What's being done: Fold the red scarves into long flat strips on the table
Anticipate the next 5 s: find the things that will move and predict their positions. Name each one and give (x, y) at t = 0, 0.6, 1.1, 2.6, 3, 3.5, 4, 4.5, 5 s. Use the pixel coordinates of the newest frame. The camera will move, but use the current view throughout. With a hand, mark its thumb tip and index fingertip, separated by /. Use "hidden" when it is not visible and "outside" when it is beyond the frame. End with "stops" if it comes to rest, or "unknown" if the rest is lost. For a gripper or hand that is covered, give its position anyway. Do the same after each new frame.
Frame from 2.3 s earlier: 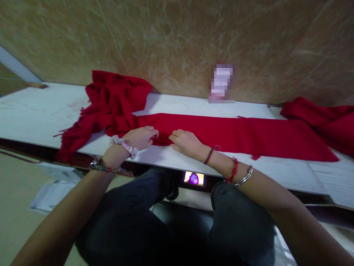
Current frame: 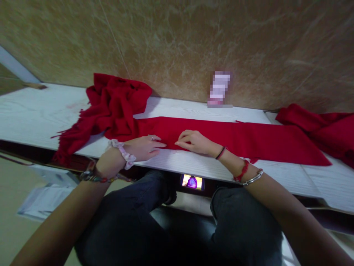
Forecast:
red fringed scarf: (199, 129) (198, 131) (199, 131) (201, 130) (194, 138) (201, 130) (196, 139) (193, 137) (193, 129)
left hand: (159, 149)/(165, 147) (157, 148)/(162, 146) (152, 143)/(160, 143) (148, 154)/(163, 145) (148, 155)/(163, 145) (148, 154)/(163, 144) (148, 153)/(163, 144) (151, 147)/(163, 143) (176, 146)/(175, 133)
right hand: (177, 143)/(176, 146) (172, 152)/(169, 139) (175, 147)/(171, 146) (171, 136)/(164, 131) (174, 125)/(169, 120) (173, 135)/(167, 129) (183, 132)/(178, 125) (191, 132)/(188, 123) (187, 148)/(184, 134)

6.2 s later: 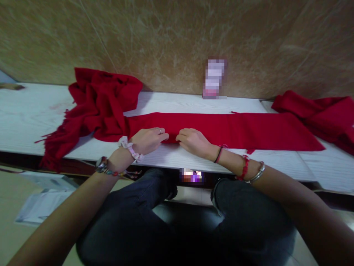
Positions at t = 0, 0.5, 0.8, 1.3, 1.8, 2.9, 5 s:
red fringed scarf: (191, 124) (189, 125) (191, 127) (190, 136) (193, 127) (192, 127) (221, 137)
left hand: (160, 140)/(164, 140) (156, 145)/(166, 145) (154, 149)/(166, 148) (148, 151)/(163, 148) (147, 152)/(165, 147) (171, 119)/(173, 113) unknown
right hand: (179, 140)/(178, 142) (176, 145)/(172, 144) (178, 134)/(171, 130) (173, 129)/(164, 124) (170, 131)/(164, 125) (183, 147)/(180, 147) (311, 141)/(299, 132)

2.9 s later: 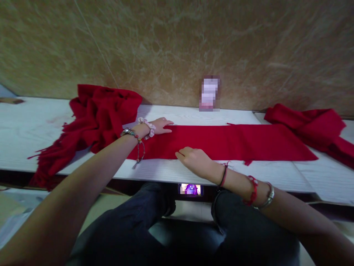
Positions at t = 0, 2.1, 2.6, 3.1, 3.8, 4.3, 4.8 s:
red fringed scarf: (191, 139) (219, 147) (228, 149) (229, 155) (192, 139) (184, 139) (175, 137)
right hand: (182, 159)/(179, 159) (305, 151)/(293, 142) (319, 146)/(304, 136) (309, 156)/(297, 140) (243, 136)/(238, 128) (230, 120)/(227, 112) (238, 124)/(232, 119)

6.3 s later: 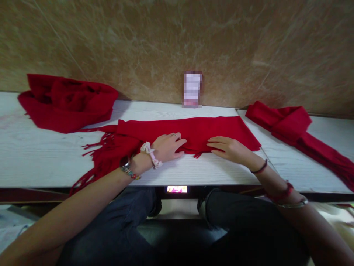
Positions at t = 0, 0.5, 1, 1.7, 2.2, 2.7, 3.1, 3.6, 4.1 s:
red fringed scarf: (174, 129) (175, 131) (173, 128) (172, 132) (172, 133) (170, 132) (169, 132) (172, 131) (201, 134)
left hand: (183, 151)/(184, 143) (190, 146)/(192, 146) (193, 139)/(193, 141) (184, 148)/(193, 147) (199, 160)/(203, 146) (199, 162)/(203, 145) (199, 162)/(203, 145) (190, 158)/(194, 143) (165, 146)/(169, 138)
right hand: (212, 150)/(205, 146) (214, 151)/(209, 147) (220, 146)/(214, 147) (221, 149)/(213, 147) (212, 138)/(206, 133) (210, 129)/(205, 121) (216, 122)/(213, 115) (216, 131)/(212, 124) (239, 132)/(232, 126)

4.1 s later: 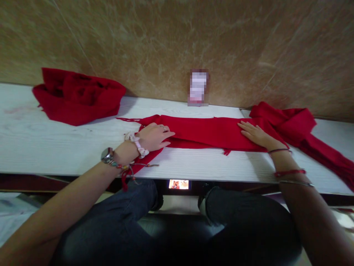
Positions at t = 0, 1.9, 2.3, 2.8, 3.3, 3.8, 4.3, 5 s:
red fringed scarf: (205, 132) (190, 131) stops
left hand: (170, 142)/(174, 135) (117, 95)/(117, 95) (116, 119)/(113, 119) (107, 126)/(107, 130) (105, 132)/(106, 134) (159, 144)/(170, 140) (163, 144)/(172, 142) (171, 144)/(173, 145)
right hand: (242, 131)/(236, 125) (202, 149)/(194, 142) (203, 148)/(195, 142) (204, 147)/(195, 143) (204, 149)/(196, 144) (207, 150)/(199, 144) (200, 151)/(194, 149) (205, 146)/(203, 148)

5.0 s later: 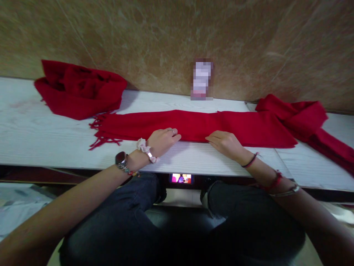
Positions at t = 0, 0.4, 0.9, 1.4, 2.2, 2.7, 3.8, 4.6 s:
left hand: (174, 137)/(175, 139) (175, 138)/(179, 139) (178, 138)/(180, 139) (177, 137)/(180, 137) (181, 139)/(183, 140) (181, 140)/(190, 140) (154, 150)/(159, 139) (105, 132)/(113, 129)
right hand: (208, 140)/(206, 142) (212, 140)/(211, 143) (215, 140)/(214, 142) (217, 140)/(216, 142) (211, 141)/(211, 144) (211, 142)/(207, 144) (178, 142)/(174, 131) (154, 143)/(149, 137)

